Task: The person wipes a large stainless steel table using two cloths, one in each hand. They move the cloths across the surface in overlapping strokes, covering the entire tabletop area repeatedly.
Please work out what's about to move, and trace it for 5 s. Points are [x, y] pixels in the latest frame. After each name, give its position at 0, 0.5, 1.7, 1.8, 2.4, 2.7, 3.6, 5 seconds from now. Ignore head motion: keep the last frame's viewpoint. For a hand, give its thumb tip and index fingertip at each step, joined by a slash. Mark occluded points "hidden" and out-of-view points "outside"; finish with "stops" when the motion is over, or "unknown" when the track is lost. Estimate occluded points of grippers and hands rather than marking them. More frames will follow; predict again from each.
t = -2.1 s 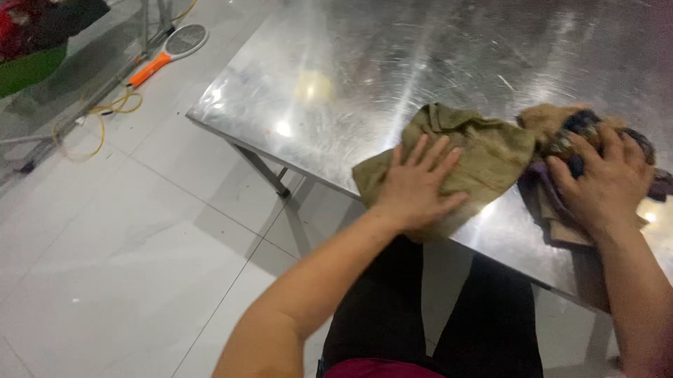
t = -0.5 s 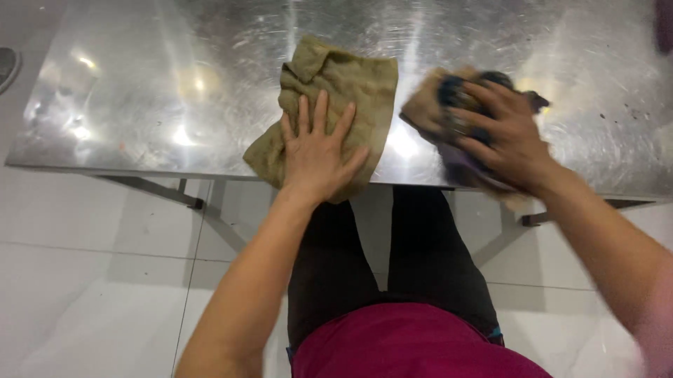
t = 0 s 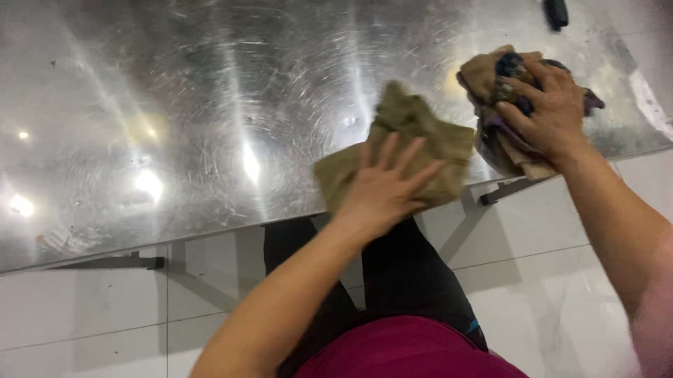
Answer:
olive green cloth: [397, 155] [258, 179] [468, 133] [519, 113] [442, 116] [587, 76] [321, 111] [358, 102]
pile of rags with striped knit cloth: [523, 112] [518, 94] [448, 36] stops
left hand: [428, 207]/[442, 162] [243, 192]/[239, 163] [322, 126]/[299, 111] [326, 125]/[299, 109] [325, 129]/[298, 107] [331, 125]/[306, 105] [281, 114]/[267, 102] [274, 125]/[249, 113]
right hand: [501, 105]/[506, 80] [489, 91]/[496, 66] [481, 149]/[479, 123] [530, 118]/[527, 101] [457, 123]/[459, 95] [585, 71]/[609, 60] [316, 109]/[322, 99] [351, 116]/[349, 80]

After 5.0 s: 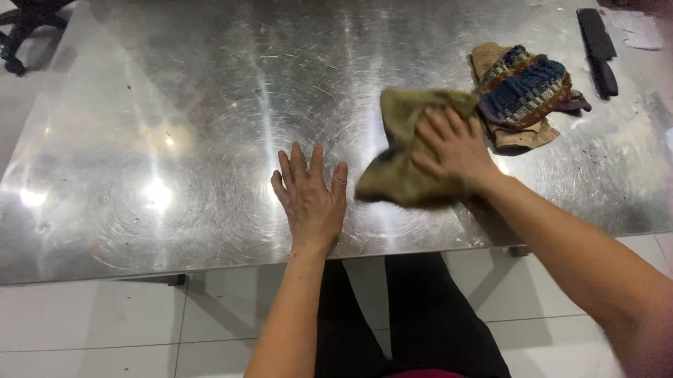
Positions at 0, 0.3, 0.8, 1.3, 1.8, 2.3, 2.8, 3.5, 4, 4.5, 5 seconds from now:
olive green cloth: [421, 147] [312, 130] [402, 131] [352, 152] [359, 176] [189, 207] [298, 203] [306, 246] [196, 192] [257, 238] [199, 149]
left hand: [345, 166]/[319, 149] [344, 169]/[311, 141] [335, 163]/[318, 143] [338, 176]/[328, 166] [408, 174]/[382, 142] [249, 188]/[208, 167] [325, 217]/[303, 178] [333, 263]/[315, 222] [253, 185]/[229, 158] [285, 246]/[268, 207] [252, 141]/[221, 116]
right hand: [411, 160]/[414, 125] [319, 178]/[313, 144] [413, 163]/[412, 119] [372, 207]/[366, 169] [453, 185]/[457, 166] [470, 196]/[471, 182] [461, 204]/[460, 189] [476, 203]/[475, 190] [470, 207]/[471, 195] [479, 200]/[477, 188] [466, 206]/[465, 190]

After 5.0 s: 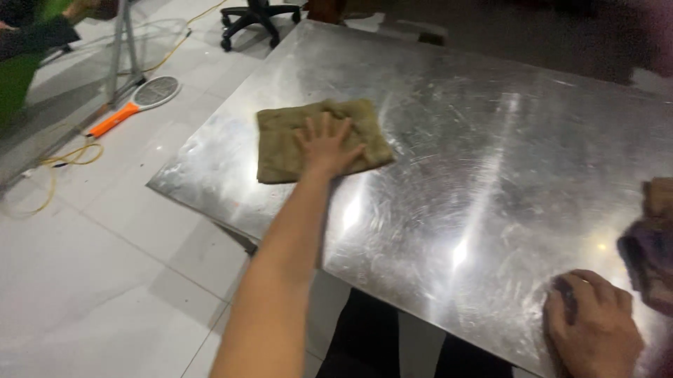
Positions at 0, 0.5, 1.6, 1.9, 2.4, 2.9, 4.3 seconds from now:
olive green cloth: [322, 140] [438, 262] [555, 175] [460, 227] [382, 91] [462, 165] [378, 119]
left hand: [366, 148]/[349, 120] [449, 299]/[462, 250] [583, 214]/[597, 178] [469, 259]/[489, 217] [419, 100]/[410, 79] [491, 200]/[498, 165] [389, 178]/[365, 131]
right hand: [556, 295]/[562, 278] [563, 309]/[572, 288] [573, 289]/[583, 268] [579, 290]/[581, 276] [552, 303]/[560, 290] [561, 271]/[570, 259] [354, 127]/[351, 104]

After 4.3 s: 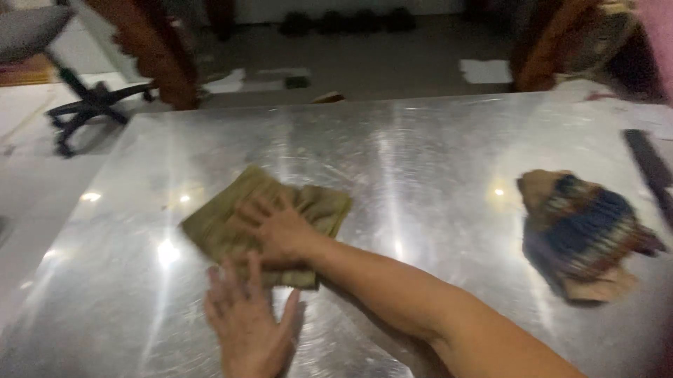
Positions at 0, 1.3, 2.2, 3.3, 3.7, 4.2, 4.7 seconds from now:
olive green cloth: [268, 226] [338, 163] [354, 264] [422, 251] [434, 207] [507, 105] [426, 214]
left hand: [299, 294]/[255, 253] [304, 296]/[255, 259] [292, 290]/[253, 259] [279, 283]/[247, 257] [282, 285]/[255, 254] [294, 281]/[260, 247] [281, 276]/[249, 247]
right hand: [242, 251]/[233, 218] [293, 168]/[299, 151] [323, 297]/[309, 264] [393, 271]/[387, 233] [402, 213]/[404, 183] [470, 91]/[487, 78] [404, 237]/[397, 202]

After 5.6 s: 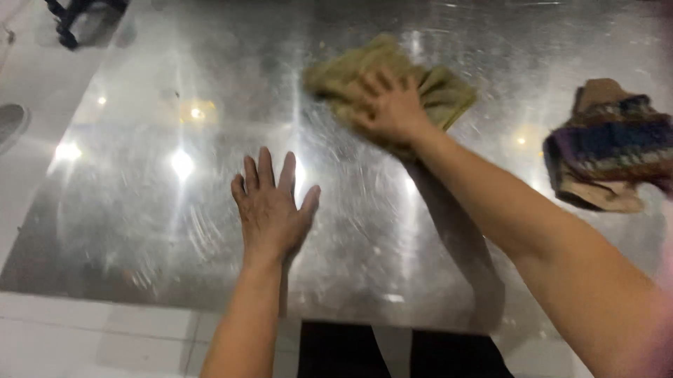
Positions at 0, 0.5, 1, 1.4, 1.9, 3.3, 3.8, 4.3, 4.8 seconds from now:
olive green cloth: [389, 94] [477, 291] [349, 187] [630, 314] [339, 260] [480, 307] [336, 269] [240, 269] [278, 275]
left hand: [318, 188]/[289, 156] [307, 182]/[283, 148] [277, 171]/[273, 150] [279, 185]/[279, 163] [286, 173]/[289, 173] [293, 165]/[289, 158] [322, 208]/[308, 177] [246, 258]/[227, 216] [280, 271]/[241, 238]
right hand: [354, 118]/[351, 88] [448, 335]/[421, 290] [309, 223]/[297, 187] [590, 342]/[571, 286] [298, 323]/[282, 277] [457, 356]/[428, 342] [318, 298]/[308, 291] [401, 274]/[403, 251] [410, 279]/[403, 263]

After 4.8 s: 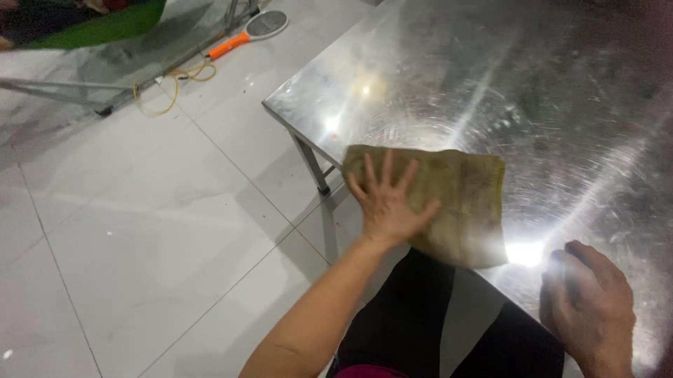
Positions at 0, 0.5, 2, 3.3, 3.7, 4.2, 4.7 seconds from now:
olive green cloth: [429, 204] [297, 109] [498, 217] [537, 215] [395, 113] [480, 112] [549, 225]
left hand: [436, 200]/[412, 159] [311, 100]/[283, 82] [525, 237]/[531, 193] [552, 223]/[550, 169] [411, 95]/[394, 69] [511, 101]/[501, 64] [556, 223]/[562, 180]
right hand: [554, 276]/[555, 258] [542, 281]/[546, 262] [555, 286]/[558, 279] [582, 281]/[578, 268] [562, 316]/[558, 298] [571, 286]/[566, 272] [554, 262]/[583, 221]

